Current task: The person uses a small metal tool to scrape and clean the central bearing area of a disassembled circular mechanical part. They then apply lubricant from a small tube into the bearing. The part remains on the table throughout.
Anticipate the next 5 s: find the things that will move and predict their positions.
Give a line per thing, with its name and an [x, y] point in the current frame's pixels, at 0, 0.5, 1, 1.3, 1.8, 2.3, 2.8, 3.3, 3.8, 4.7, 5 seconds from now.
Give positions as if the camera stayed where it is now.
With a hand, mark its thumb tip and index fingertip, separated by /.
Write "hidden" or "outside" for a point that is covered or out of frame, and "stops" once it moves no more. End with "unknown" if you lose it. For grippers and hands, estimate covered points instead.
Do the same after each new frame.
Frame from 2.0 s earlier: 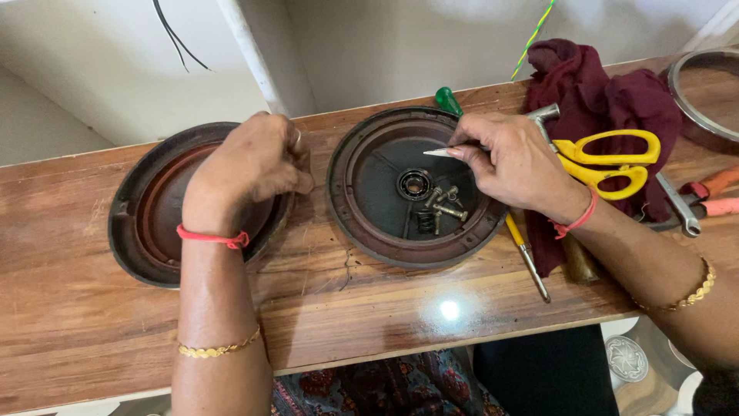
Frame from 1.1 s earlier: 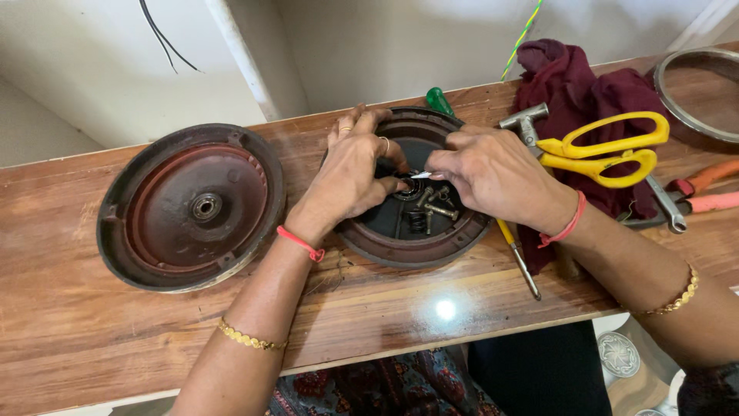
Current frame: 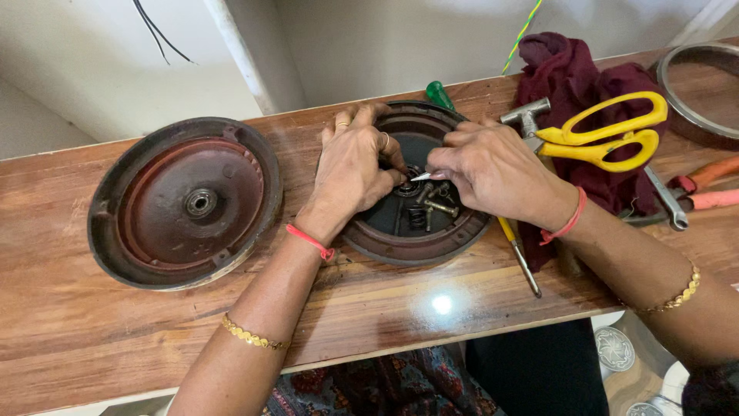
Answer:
yellow-handled scissors: [545, 142] [546, 143] [551, 155] [548, 149] [544, 156] [545, 151] [545, 142] [547, 148] [539, 148] [520, 123] [530, 115]
left hand: [400, 186]/[404, 171] [400, 185]/[404, 170] [400, 186]/[403, 172] [401, 185]/[402, 171] [400, 183]/[402, 169] [397, 184]/[396, 171] [397, 184]/[398, 171] [398, 185]/[398, 171] [397, 168]/[399, 157] [398, 178]/[398, 156] [401, 178]/[399, 157]

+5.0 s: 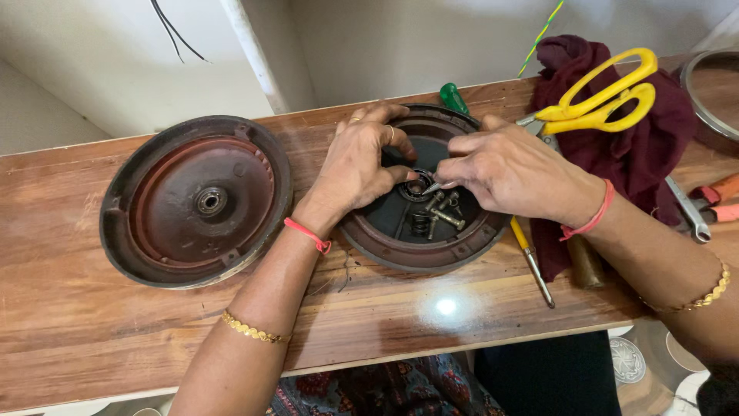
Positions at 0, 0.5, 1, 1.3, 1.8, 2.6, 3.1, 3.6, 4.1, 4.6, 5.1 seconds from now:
yellow-handled scissors: [547, 120] [542, 138] [567, 104] [570, 103] [552, 115] [564, 127] [565, 131] [546, 145] [533, 133] [540, 146] [537, 145]
left hand: [412, 181]/[411, 160] [412, 182]/[408, 158] [418, 183]/[408, 165] [407, 169]/[410, 153] [397, 167]/[409, 154] [396, 166]/[408, 154] [395, 165]/[408, 153] [391, 176]/[410, 150] [384, 169]/[412, 175] [380, 174]/[411, 175] [377, 176]/[411, 179]
right hand: [465, 185]/[443, 182] [452, 187]/[430, 180] [489, 178]/[461, 170] [483, 169]/[453, 159] [470, 182]/[445, 179] [478, 187]/[453, 183] [464, 170]/[449, 167] [463, 180]/[438, 173] [450, 185]/[432, 180] stops

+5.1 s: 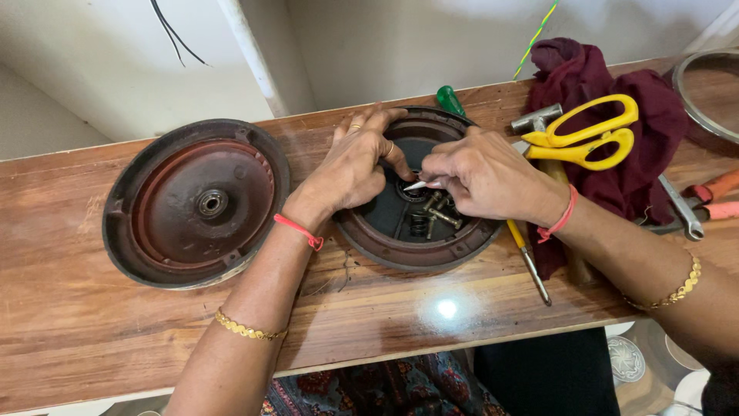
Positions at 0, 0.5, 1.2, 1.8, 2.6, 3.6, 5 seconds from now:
yellow-handled scissors: [531, 146] [532, 149] [534, 155] stops
left hand: [376, 177]/[409, 180] [371, 179]/[407, 179] [372, 179]/[407, 180] [373, 179]/[408, 180] [370, 182]/[407, 182] [407, 215]/[406, 162] [402, 217]/[413, 185]

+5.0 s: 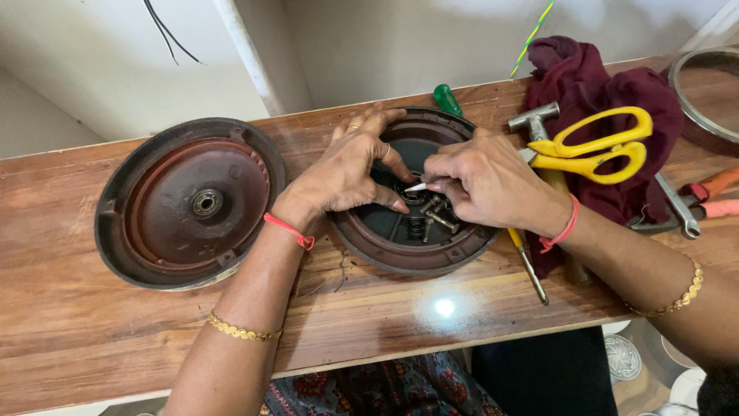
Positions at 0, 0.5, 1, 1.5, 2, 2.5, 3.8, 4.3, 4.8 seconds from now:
yellow-handled scissors: [537, 154] [539, 162] [534, 157] [539, 162] [540, 159] [539, 165] [561, 159] [561, 160] [553, 151]
left hand: [400, 217]/[410, 184] [402, 219]/[408, 183] [401, 218]/[405, 187] [401, 218]/[406, 186] [402, 218]/[408, 185] [401, 219]/[404, 186] [411, 200]/[409, 187] [354, 138]/[340, 145] [304, 180]/[301, 170]
right hand: [447, 188]/[434, 184] [445, 188]/[436, 181] [448, 193]/[437, 188] [447, 189]/[436, 182] [451, 192]/[440, 185] [443, 185]/[434, 179] [459, 138]/[461, 132] [454, 145]/[457, 139] [446, 178]/[445, 171]

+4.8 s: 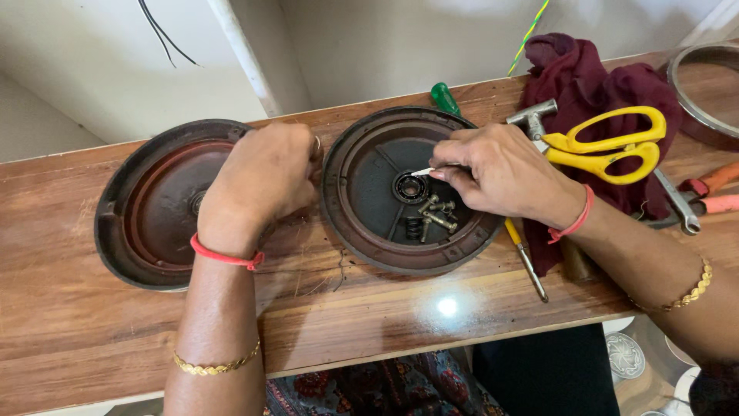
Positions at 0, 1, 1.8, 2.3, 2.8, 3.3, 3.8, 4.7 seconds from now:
yellow-handled scissors: [551, 148] [551, 160] [559, 161] [561, 162] [559, 160] [547, 162] [566, 188] [555, 129]
left hand: [303, 180]/[299, 171] [410, 195]/[405, 183] [410, 190]/[399, 179] [405, 178]/[392, 168] [396, 202]/[396, 187] [398, 201]/[396, 159] [391, 215]/[399, 159] [406, 194]/[403, 130]
right hand: [444, 176]/[443, 170] [437, 167]/[441, 160] [449, 139]/[450, 131] [448, 143]/[450, 132] [447, 148]/[450, 137] [433, 184]/[438, 178] [452, 199]/[447, 195] [467, 182]/[447, 179]

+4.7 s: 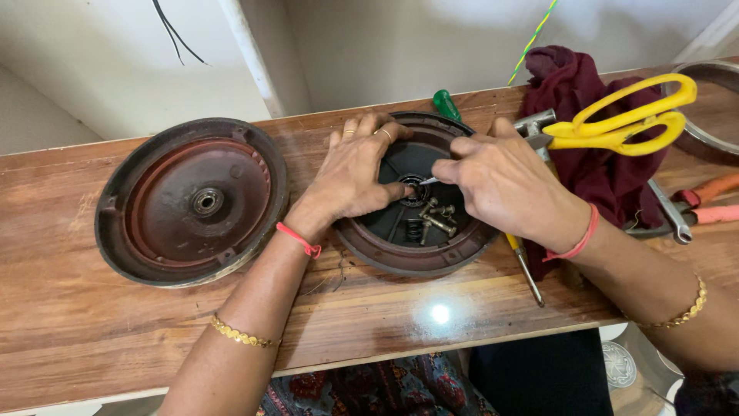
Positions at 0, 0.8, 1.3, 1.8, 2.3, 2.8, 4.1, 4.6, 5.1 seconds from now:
yellow-handled scissors: [553, 136] [553, 129] [542, 125] [534, 132] [540, 137] [544, 141] [553, 138] [546, 134] [552, 139]
left hand: [406, 196]/[405, 133] [408, 193]/[398, 133] [407, 192]/[395, 133] [406, 193]/[394, 130] [406, 191]/[392, 132] [406, 192]/[393, 138] [407, 194]/[409, 178] [408, 192]/[405, 168] [408, 196]/[408, 164]

